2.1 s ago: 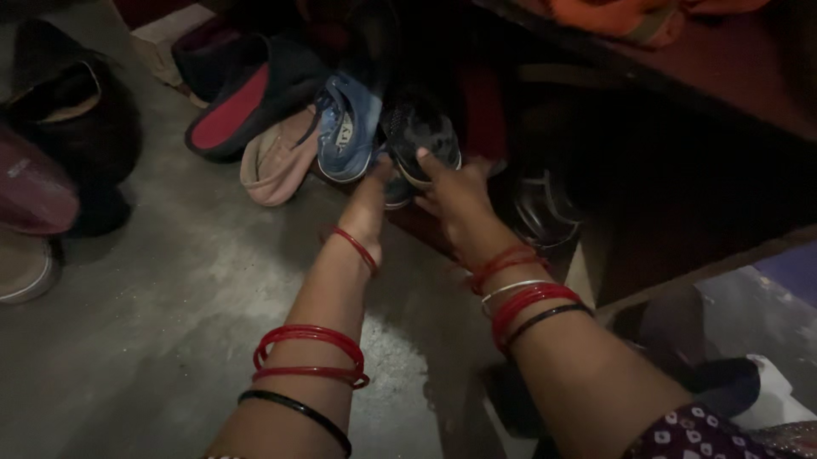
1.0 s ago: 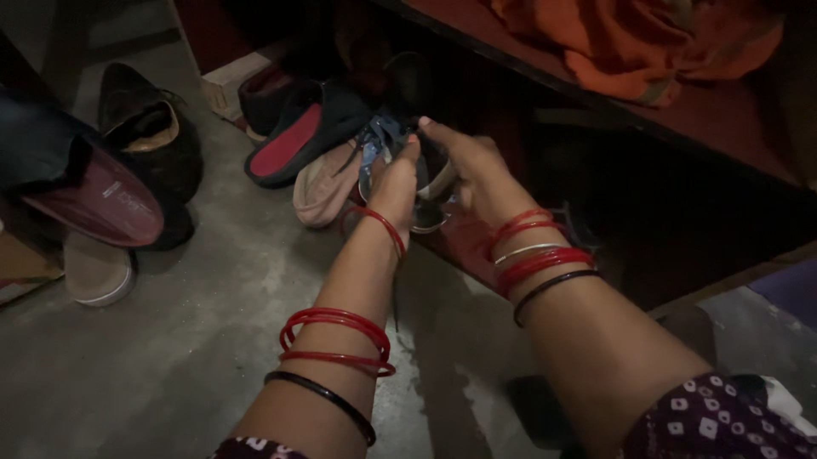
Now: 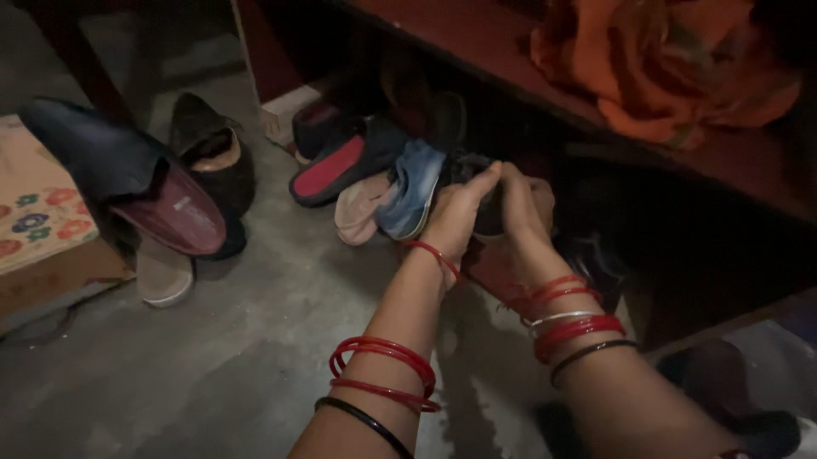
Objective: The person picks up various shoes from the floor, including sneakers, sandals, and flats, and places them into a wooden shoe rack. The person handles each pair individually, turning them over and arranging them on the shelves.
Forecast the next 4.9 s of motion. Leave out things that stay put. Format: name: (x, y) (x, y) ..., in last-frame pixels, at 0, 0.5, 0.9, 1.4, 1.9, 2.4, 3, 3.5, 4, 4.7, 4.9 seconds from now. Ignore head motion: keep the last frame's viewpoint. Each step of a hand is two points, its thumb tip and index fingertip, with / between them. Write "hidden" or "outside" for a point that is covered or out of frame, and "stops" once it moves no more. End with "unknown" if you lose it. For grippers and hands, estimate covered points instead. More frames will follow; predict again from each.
dark grey sneaker with white sole: (485, 191) (461, 169) outside hidden hidden outside outside outside outside outside outside
left hand: (491, 165)/(506, 184) (448, 102)/(465, 126) outside outside outside (25, 78)/(9, 34) outside outside outside (17, 194)/(10, 194) (15, 119)/outside
right hand: (504, 165)/(501, 188) (449, 130)/(483, 127) outside outside outside (121, 155)/(165, 157) outside/(22, 21) outside/(31, 117) outside/(3, 156) outside (64, 125)/(79, 118)

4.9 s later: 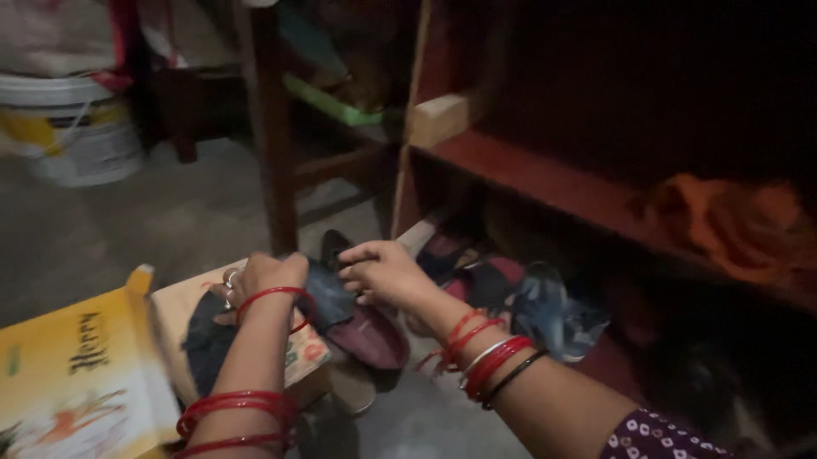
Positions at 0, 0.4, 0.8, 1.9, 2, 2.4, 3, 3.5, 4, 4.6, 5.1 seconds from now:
black slide sandal with pink footbed: (483, 283) (483, 283) (483, 283) (500, 279) (501, 280) (472, 296) (418, 266) (375, 246) (353, 295) (351, 342) (369, 365)
left hand: (296, 262)/(270, 265) (382, 218)/(361, 226) (441, 234)/(412, 236) (477, 300)/(451, 274) (476, 298)/(451, 274) (466, 279)/(414, 244) (363, 237)/(348, 244) (308, 200)/(265, 173) (322, 261)/(310, 259) (349, 313)/(339, 305) (392, 265)/(356, 245)
right hand: (349, 269)/(343, 262) (447, 242)/(441, 237) (483, 242)/(478, 237) (497, 296)/(492, 292) (503, 288)/(499, 289) (488, 279)/(480, 278) (470, 236)/(454, 228) (400, 207)/(391, 179) (366, 271)/(372, 242) (372, 307)/(366, 274) (382, 288)/(362, 272)

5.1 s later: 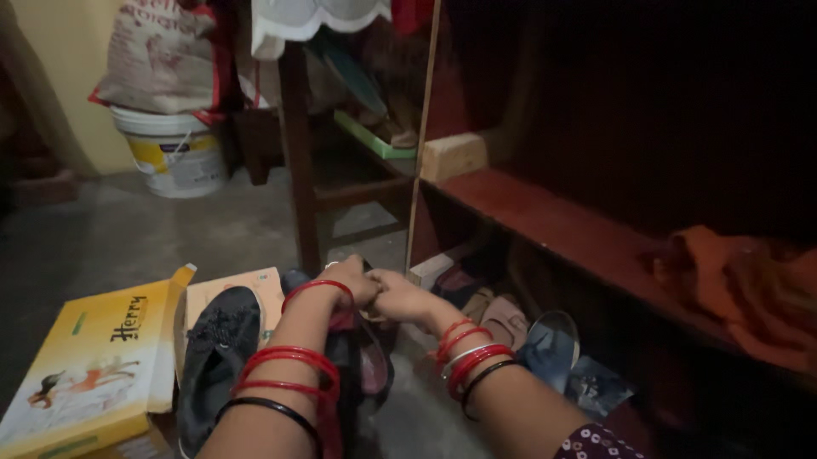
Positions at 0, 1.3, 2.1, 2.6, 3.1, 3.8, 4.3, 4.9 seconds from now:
blue denim sneaker: (549, 351) (549, 351) (558, 367) (554, 379) (544, 377) (477, 336) (239, 331) (65, 356)
blue denim sneaker: (597, 386) (609, 382) (617, 383) (615, 390) (591, 395) (533, 343) (333, 286) (183, 321)
left hand: (380, 287)/(355, 266) (529, 353)/(508, 303) (559, 434)/(526, 377) (525, 412)/(526, 384) (533, 378)/(508, 364) (465, 328)/(439, 304) (252, 336)/(215, 311) (97, 356)/(71, 314)
right hand: (368, 308)/(356, 291) (544, 374)/(547, 352) (578, 411)/(585, 387) (577, 406)/(577, 388) (549, 374)/(568, 357) (497, 314)/(519, 288) (301, 259)/(327, 215) (157, 299)/(195, 277)

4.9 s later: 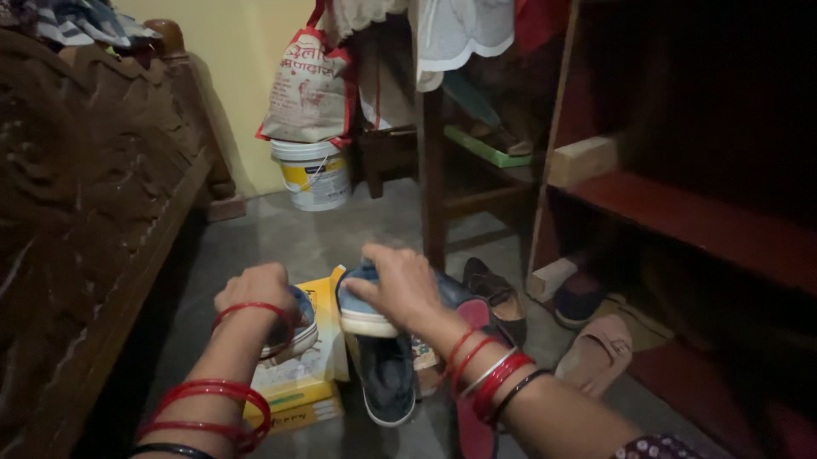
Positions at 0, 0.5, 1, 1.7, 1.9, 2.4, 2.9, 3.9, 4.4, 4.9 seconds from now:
blue denim sneaker: (291, 321) (312, 325) (303, 334) (266, 360) stops
blue denim sneaker: (368, 300) (358, 302) (345, 314) (347, 365) (324, 355) stops
left hand: (302, 325)/(281, 293) (321, 328)/(301, 300) (318, 329)/(295, 305) (350, 311)/(343, 296) (364, 299)/(346, 288) (388, 185)/(390, 212) (466, 159)/(463, 187) (571, 237)/(579, 253) (544, 296)/(536, 310) (555, 319)/(561, 345)
right hand: (346, 282)/(369, 266) (337, 289)/(359, 277) (330, 303)/(348, 290) (371, 342)/(364, 327) (378, 298)/(380, 273) (453, 186)/(456, 194) (588, 142)/(572, 166) (650, 257)/(632, 273) (615, 314)/(602, 323) (592, 364)/(588, 360)

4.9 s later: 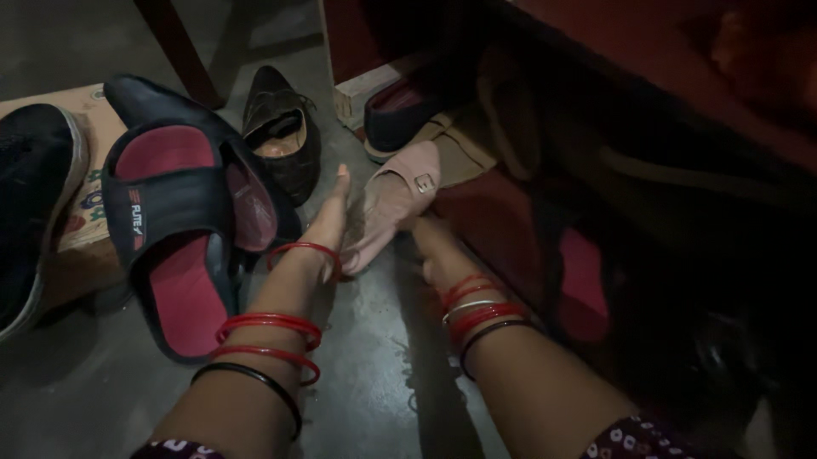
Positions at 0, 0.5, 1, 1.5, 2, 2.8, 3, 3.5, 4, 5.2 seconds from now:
pink flat shoe with buckle: (389, 204) (398, 212) (364, 182) (165, 104) outside outside outside outside outside hidden
left hand: (338, 166)/(366, 200) (374, 205)/(370, 223) (343, 206)/(332, 200) (203, 139)/(196, 137) outside (57, 135)/(85, 155) (56, 95)/(78, 131) outside/(147, 57) (249, 62)/(305, 91) (644, 185)/(629, 181)
right hand: (398, 219)/(405, 215) (394, 234)/(393, 230) (387, 205)/(386, 207) (258, 140)/(266, 151) outside (96, 200)/(90, 168) (88, 166)/(106, 132) (164, 83)/(217, 55) (284, 85)/(320, 69) (770, 258)/outside

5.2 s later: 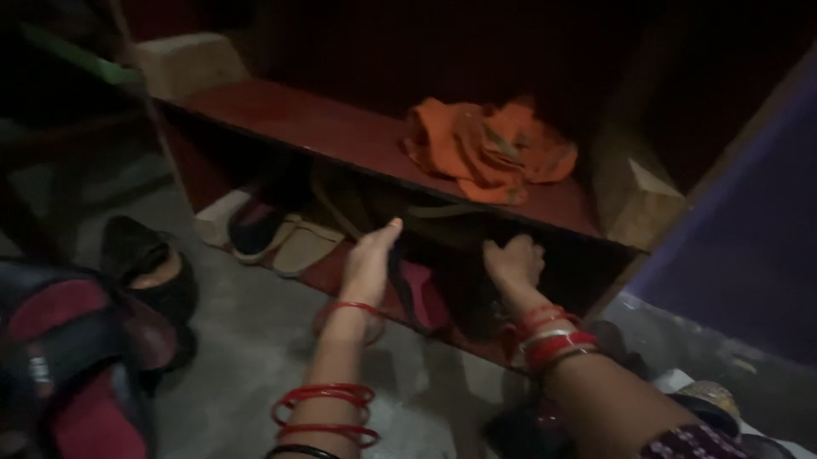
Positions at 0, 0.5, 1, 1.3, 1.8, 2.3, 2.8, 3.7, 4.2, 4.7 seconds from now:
dark brown loafer with striped lining: hidden (487, 312) (491, 312) (504, 299) (465, 291) (453, 297) (356, 315) (361, 273) (343, 285) (253, 285)
dark grey sneaker with white sole: hidden hidden hidden hidden hidden (459, 234) (444, 250) (440, 266) (424, 265) (328, 268)
left hand: (393, 222)/(396, 222) (482, 250)/(469, 251) (488, 259)/(468, 260) (488, 245)/(465, 250) (460, 230)/(453, 242) (432, 245)/(425, 254) (364, 304)/(350, 303) (356, 310)/(339, 287) (345, 300)/(325, 286) (268, 305)/(223, 298)
right hand: (487, 243)/(515, 243) (476, 298)/(517, 271) (494, 293)/(509, 296) (519, 267)/(538, 263) (470, 309)/(478, 286) (459, 305)/(463, 280) (433, 293)/(418, 267) (432, 290)/(447, 253) (429, 288)/(449, 271) (340, 294)/(368, 266)

